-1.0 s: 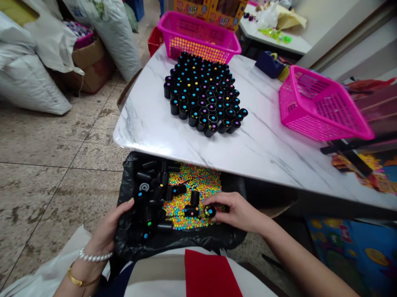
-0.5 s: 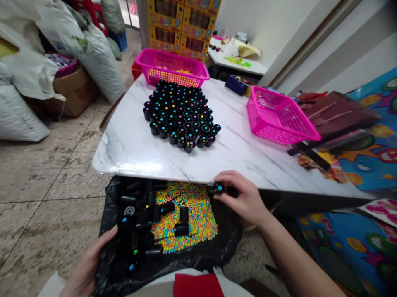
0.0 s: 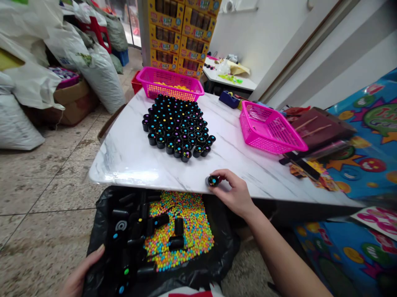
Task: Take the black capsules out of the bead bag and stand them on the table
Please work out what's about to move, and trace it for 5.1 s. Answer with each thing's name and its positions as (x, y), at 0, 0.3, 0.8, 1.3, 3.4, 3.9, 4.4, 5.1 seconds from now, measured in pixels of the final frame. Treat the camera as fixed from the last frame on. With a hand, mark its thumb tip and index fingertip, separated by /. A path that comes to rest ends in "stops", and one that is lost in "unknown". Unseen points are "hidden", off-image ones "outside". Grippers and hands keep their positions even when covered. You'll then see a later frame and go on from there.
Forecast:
black capsule with blue dot: (213, 181) (211, 212) (203, 223) (195, 234) (215, 158) stops
black capsule with blue dot: (176, 243) (176, 243) (176, 243) (176, 243) (226, 185) (226, 182) (214, 162) (214, 162)
black capsule with blue dot: (179, 227) (179, 227) (179, 227) (179, 227) (179, 227) (179, 227) (179, 227) (179, 237)
left hand: (111, 249)/(118, 242) (110, 249)/(117, 240) (111, 246)/(119, 237) (112, 247)/(120, 235) (114, 263)/(118, 253) unknown
right hand: (211, 187)/(211, 177) (210, 217)/(204, 204) (197, 240)/(195, 241) (201, 241)/(193, 229) (225, 193)/(224, 183) (226, 187)/(227, 177) (229, 165)/(229, 156) (184, 236)/(175, 230)

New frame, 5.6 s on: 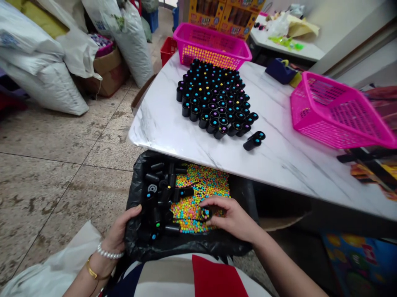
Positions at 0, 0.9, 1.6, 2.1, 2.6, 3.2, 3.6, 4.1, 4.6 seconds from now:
black capsule with blue dot: (258, 137) (258, 137) (257, 123) hidden hidden hidden hidden hidden hidden
black capsule with blue dot: (252, 144) (252, 144) (241, 134) hidden hidden hidden hidden hidden hidden
black capsule with blue dot: (205, 214) (273, 154) (253, 135) stops
black capsule with blue dot: (186, 192) (186, 192) (186, 192) (186, 192) (186, 192) (190, 201) (192, 208) (207, 203) (206, 203)
right hand: (209, 218)/(202, 208) (269, 159)/(273, 151) (241, 139)/(247, 130) (276, 121)/(282, 115) unknown

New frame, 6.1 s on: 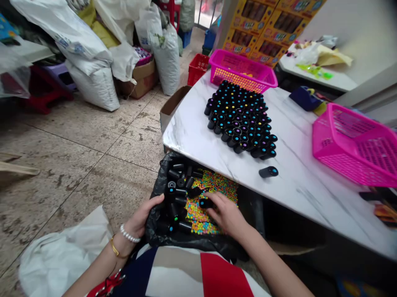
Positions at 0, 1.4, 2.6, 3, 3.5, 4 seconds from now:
black capsule with blue dot: (206, 203) (219, 209) (278, 175) stops
black capsule with yellow dot: (194, 192) (194, 192) (211, 198) (209, 208) (203, 210) (238, 199)
right hand: (209, 208)/(203, 199) (224, 213)/(220, 203) (210, 204)/(212, 196) (223, 215)/(209, 205) (207, 214)/(201, 206) (237, 205)/(241, 196)

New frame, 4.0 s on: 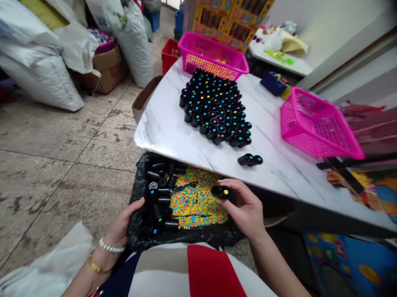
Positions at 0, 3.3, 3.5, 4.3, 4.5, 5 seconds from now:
black capsule with yellow dot: (220, 192) (248, 112) stops
left hand: (148, 202)/(156, 198) (145, 208)/(148, 204) (148, 208)/(150, 205) (144, 207)/(151, 199) (148, 206)/(155, 198) (146, 207)/(153, 201)
right hand: (221, 197)/(223, 187) (279, 135)/(277, 128) (207, 195)/(201, 192) (196, 206)/(187, 199) (191, 202)/(187, 196) (194, 212)/(189, 196)

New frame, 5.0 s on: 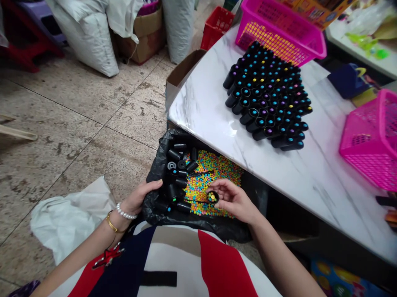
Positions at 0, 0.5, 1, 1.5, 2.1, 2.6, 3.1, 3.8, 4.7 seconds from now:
black capsule with yellow dot: (213, 197) (284, 181) (307, 155) stops
black capsule with yellow dot: (192, 167) (192, 167) (192, 167) (192, 172) (205, 183) (217, 194) (282, 161) (283, 156) (283, 156)
black capsule with blue dot: hidden hidden hidden hidden hidden (184, 183) (184, 183) (185, 185) (196, 190)
right hand: (214, 204)/(210, 186) (277, 184)/(285, 174) (275, 178)/(279, 171) (193, 173)/(191, 168) (203, 197)/(197, 191) (218, 200)/(217, 186) (277, 163)/(291, 159) (189, 189)/(189, 183) (201, 196)/(193, 188)

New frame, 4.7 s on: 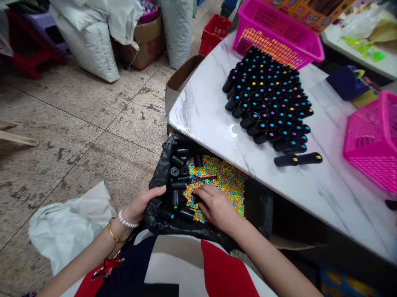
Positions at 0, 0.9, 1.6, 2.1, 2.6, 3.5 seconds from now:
black capsule with blue dot: (198, 196) (296, 169) stops
black capsule with blue dot: (179, 186) (179, 186) (187, 189) (198, 201) (198, 193) (204, 202)
right hand: (203, 202)/(195, 194) (292, 177)/(317, 174) (192, 194)/(191, 186) (206, 208)/(200, 196) (201, 200)/(195, 189) (206, 209)/(204, 196)

